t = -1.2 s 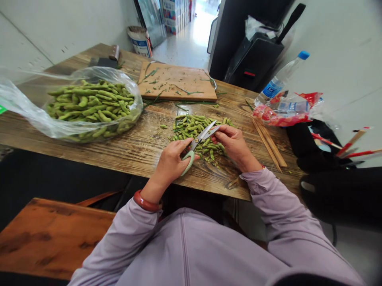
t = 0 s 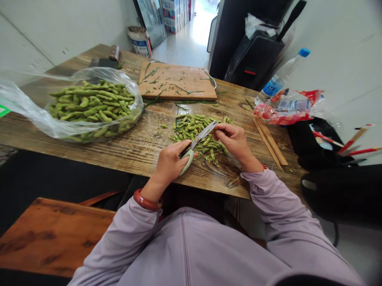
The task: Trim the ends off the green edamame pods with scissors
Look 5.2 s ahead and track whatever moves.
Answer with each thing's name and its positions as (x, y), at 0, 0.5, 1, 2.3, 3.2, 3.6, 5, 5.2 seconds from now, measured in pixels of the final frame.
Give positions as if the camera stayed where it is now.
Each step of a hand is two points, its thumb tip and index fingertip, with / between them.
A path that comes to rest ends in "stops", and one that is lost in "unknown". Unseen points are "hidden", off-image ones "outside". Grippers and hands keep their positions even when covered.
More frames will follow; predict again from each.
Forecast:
scissors with pale green handles: (193, 147) (186, 141) (186, 139) (189, 141) stops
green edamame pod: (213, 132) (220, 128) (238, 128) hidden hidden hidden hidden hidden
left hand: (192, 153)/(193, 144) (188, 149)/(185, 139) (189, 148)/(185, 135) (189, 150)/(188, 138) stops
right hand: (214, 132)/(210, 130) (218, 127)/(216, 127) (241, 111)/(238, 120) (240, 129)/(239, 131) (233, 130)/(236, 137) (227, 138)/(230, 139) (232, 116)/(235, 114) (229, 115)/(232, 117)

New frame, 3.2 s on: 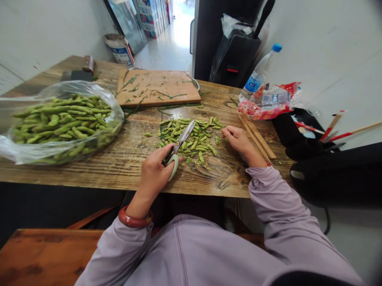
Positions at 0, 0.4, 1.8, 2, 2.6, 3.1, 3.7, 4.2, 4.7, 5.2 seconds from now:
green edamame pod: hidden hidden (223, 115) (218, 117) (198, 130) (199, 131) (197, 137) (196, 134) (201, 129) (200, 131)
left hand: (178, 158)/(175, 145) (178, 158)/(176, 146) (179, 158)/(176, 146) (179, 158)/(176, 146) (179, 159)/(176, 146) (183, 161)/(179, 145) (184, 162)/(180, 147) (179, 158)/(176, 146) (182, 160)/(179, 147) (185, 162)/(180, 146)
right hand: (219, 131)/(224, 138) (215, 140)/(218, 141) (217, 117)/(220, 115) (213, 116)/(217, 119) (196, 135)/(197, 133) (196, 136)/(197, 135) (191, 142)/(193, 143) (192, 138)/(194, 138) (198, 134)/(200, 131) (199, 134)/(199, 131)

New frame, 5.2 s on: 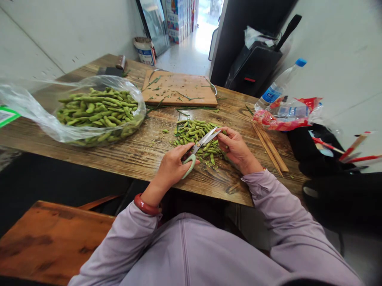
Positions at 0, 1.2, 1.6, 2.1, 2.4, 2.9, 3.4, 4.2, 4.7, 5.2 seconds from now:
scissors with pale green handles: (195, 149) (195, 150) (188, 145) (191, 147) stops
green edamame pod: (217, 133) (214, 137) (224, 125) hidden hidden hidden hidden hidden hidden hidden
left hand: (197, 160)/(194, 145) (197, 159)/(195, 147) (191, 154)/(189, 143) stops
right hand: (216, 135)/(215, 133) (210, 139)/(208, 140) (224, 125)/(222, 127) (221, 133)/(219, 135) (221, 139)/(221, 136) (240, 115)/(238, 129) (224, 131)/(223, 133) (227, 129)/(226, 132) (226, 125)/(227, 133) (217, 145)/(216, 143)

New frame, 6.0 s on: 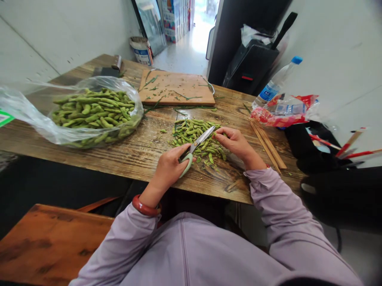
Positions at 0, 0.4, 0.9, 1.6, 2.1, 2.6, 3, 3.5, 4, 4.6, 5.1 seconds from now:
green edamame pod: (216, 132) (215, 133) (214, 138) (213, 140) (216, 130) (216, 134) (213, 137) (213, 131) (244, 131) hidden hidden
handful of green edamame pods: hidden hidden hidden hidden hidden hidden hidden hidden (245, 135) (229, 149) (228, 148)
right hand: (213, 136)/(214, 140) (213, 136)/(213, 140) (210, 141)/(211, 144) (207, 143)/(212, 147) (216, 132)/(218, 133) (214, 134)/(213, 134) (209, 138)/(210, 144) (211, 133)/(211, 133) (238, 117)/(242, 125) (221, 156)/(224, 155) (222, 153)/(223, 152)

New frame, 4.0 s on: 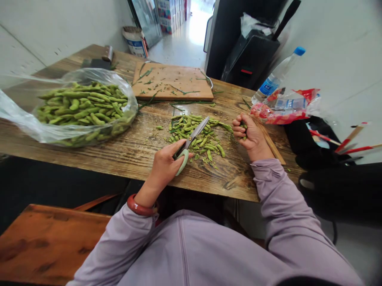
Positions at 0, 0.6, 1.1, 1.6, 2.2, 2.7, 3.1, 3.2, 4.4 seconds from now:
scissors with pale green handles: (187, 144) (187, 144) (187, 145) (187, 144) (187, 143) (177, 140) hidden hidden (169, 138)
handful of green edamame pods: (244, 131) (227, 146) (226, 144) (232, 135) (241, 134) (197, 108) (99, 83) hidden hidden
left hand: (189, 154)/(188, 142) (189, 154)/(187, 141) (188, 155)/(188, 142) (189, 154)/(188, 142) (189, 154)/(188, 142) (182, 150)/(178, 137) (180, 152)/(183, 144) (179, 153)/(183, 145) (177, 145)/(169, 134)
right hand: (236, 112)/(240, 121) (219, 153)/(222, 152) (220, 150)/(221, 149) (228, 131)/(230, 134) (235, 120)/(237, 123) (184, 72)/(190, 93) (34, 7)/(50, 25) unknown

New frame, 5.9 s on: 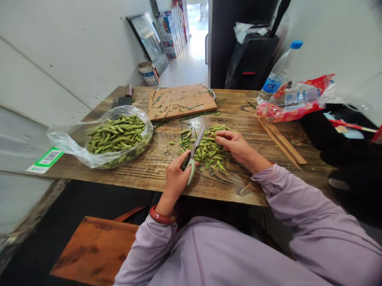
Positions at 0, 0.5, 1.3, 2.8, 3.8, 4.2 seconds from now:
scissors with pale green handles: (192, 155) (192, 154) (192, 154) (194, 155) (200, 157) (200, 159)
green edamame pod: (215, 137) (216, 137) (215, 136) (224, 139) (217, 142) (216, 144)
left hand: (196, 162)/(192, 152) (195, 162)/(191, 151) (194, 163)/(191, 151) (196, 164)/(194, 153) (203, 169)/(200, 153) (203, 169)/(200, 152)
right hand: (213, 139)/(213, 137) (217, 136)/(219, 136) (217, 136)/(215, 132) (226, 143)/(224, 144) (215, 146)/(212, 148) (215, 147)/(212, 150)

